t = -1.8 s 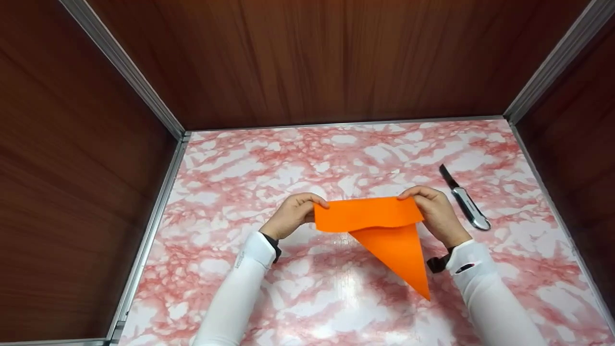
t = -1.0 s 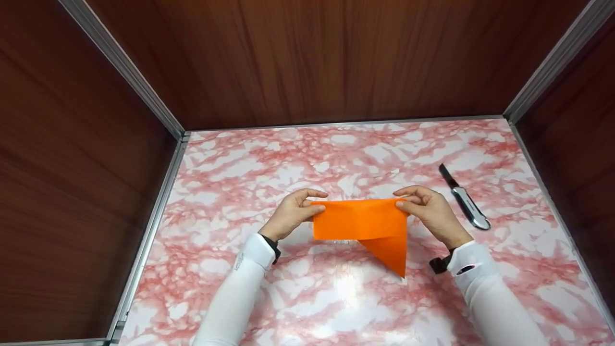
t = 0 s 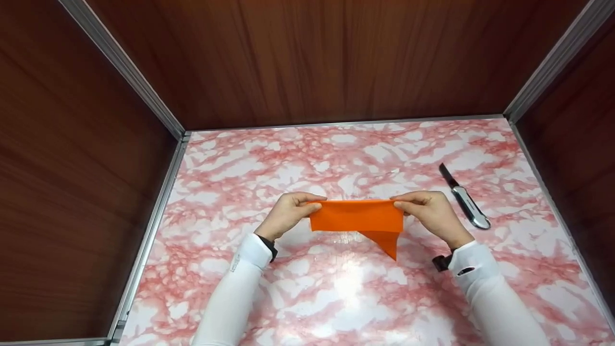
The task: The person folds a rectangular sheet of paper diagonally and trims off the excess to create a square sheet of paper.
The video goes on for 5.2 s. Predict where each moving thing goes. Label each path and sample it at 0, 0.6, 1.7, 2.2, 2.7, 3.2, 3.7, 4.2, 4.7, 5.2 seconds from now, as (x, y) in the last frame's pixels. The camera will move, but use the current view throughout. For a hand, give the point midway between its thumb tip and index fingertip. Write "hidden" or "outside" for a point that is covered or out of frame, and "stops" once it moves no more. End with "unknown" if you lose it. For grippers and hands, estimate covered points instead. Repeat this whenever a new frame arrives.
orange sheet of paper: (362, 218) (359, 214) (351, 218) (348, 218) (353, 222) (353, 221) (351, 220) stops
left hand: (328, 200) (327, 195) (344, 205) (362, 201) (375, 198) (370, 199) (367, 199) (363, 199) (361, 201) (360, 205)
right hand: (398, 198) (395, 193) (374, 201) stops

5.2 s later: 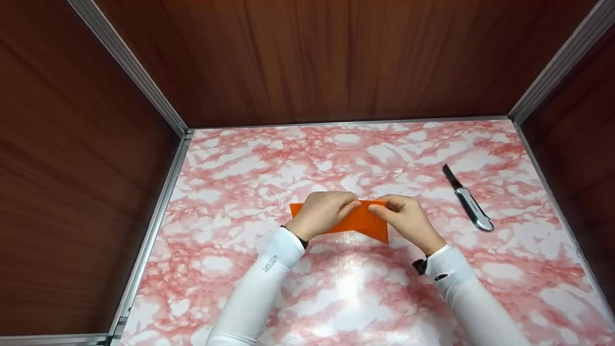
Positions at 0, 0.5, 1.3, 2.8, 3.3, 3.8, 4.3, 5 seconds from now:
orange sheet of paper: (350, 219) (350, 222) (348, 223) (350, 221) (355, 217) (357, 218) (362, 217) (369, 214)
left hand: (363, 205) (364, 207) (357, 211) (355, 210) (350, 212) (347, 213) (341, 213) (336, 210)
right hand: (375, 203) (379, 198) (375, 206) (382, 202) (387, 200) (391, 200) (398, 196) (407, 195)

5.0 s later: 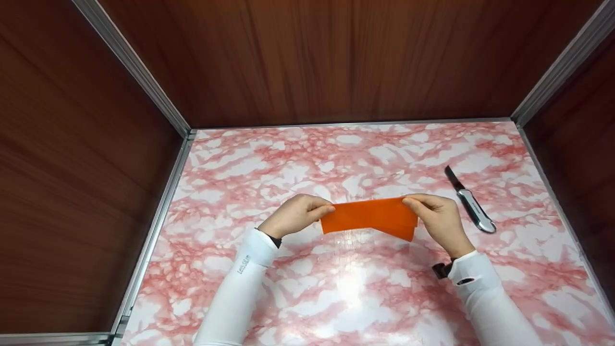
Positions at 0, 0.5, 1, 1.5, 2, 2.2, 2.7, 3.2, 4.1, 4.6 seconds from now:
orange sheet of paper: (371, 215) (374, 215) (371, 216) (354, 222) (354, 224) (354, 224) (355, 224) (354, 223) (358, 216) (369, 212)
left hand: (338, 210) (337, 207) (336, 205) (368, 204) (370, 208) (368, 208) (370, 209) (365, 210) (352, 208) (342, 206)
right hand: (409, 196) (413, 196) (406, 199) (376, 202) (376, 207) (375, 206) (377, 208) (377, 207) (394, 199) (411, 194)

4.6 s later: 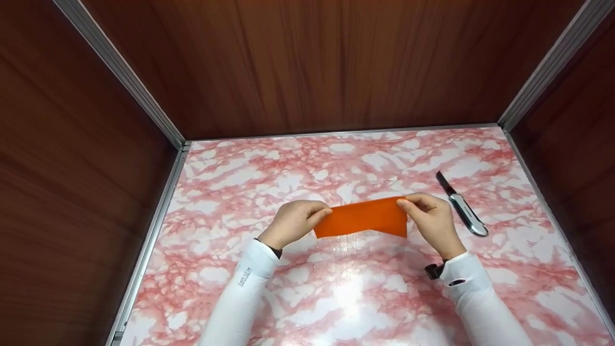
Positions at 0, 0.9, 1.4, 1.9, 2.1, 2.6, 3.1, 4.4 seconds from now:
orange sheet of paper: (362, 218) (367, 217) (368, 219) (365, 225) (361, 231) (356, 241) (356, 245) (352, 245)
left hand: (336, 213) (328, 210) (324, 207) (317, 201) (314, 207) (312, 219) (313, 223) (363, 251)
right hand: (403, 199) (411, 199) (409, 200) (399, 204) (391, 210) (382, 222) (382, 227) (371, 232)

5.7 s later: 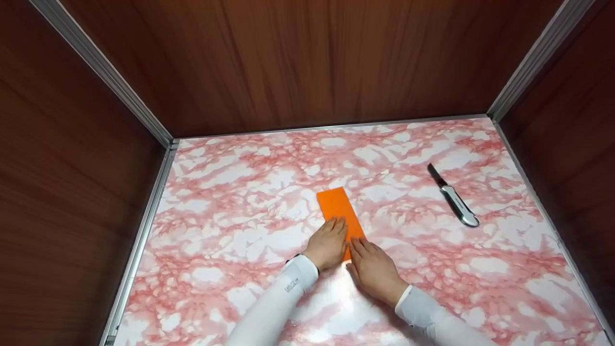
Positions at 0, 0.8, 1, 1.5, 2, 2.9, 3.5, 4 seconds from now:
silver and black utility knife: (454, 198) (454, 198) (454, 198) (453, 198) (444, 201) (424, 216) (409, 222) (400, 227)
right hand: (353, 251) (390, 215) (439, 193) (455, 193) (447, 198) (427, 213) (411, 219) (401, 224)

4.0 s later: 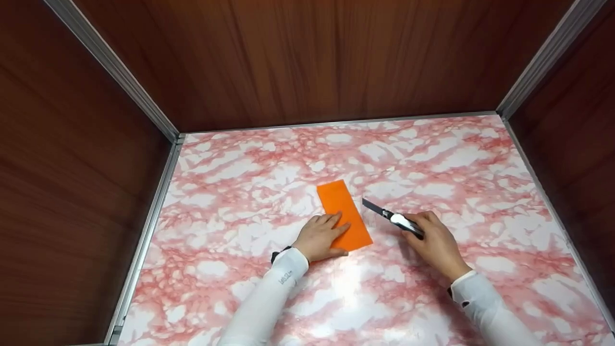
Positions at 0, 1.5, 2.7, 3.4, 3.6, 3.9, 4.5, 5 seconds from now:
silver and black utility knife: (406, 224) (400, 232) (395, 247) (390, 246) (390, 246) (390, 245) (396, 243) (397, 243)
right hand: (407, 221) (401, 230) (399, 244) (396, 245) (395, 245) (396, 244) (401, 241) (400, 241)

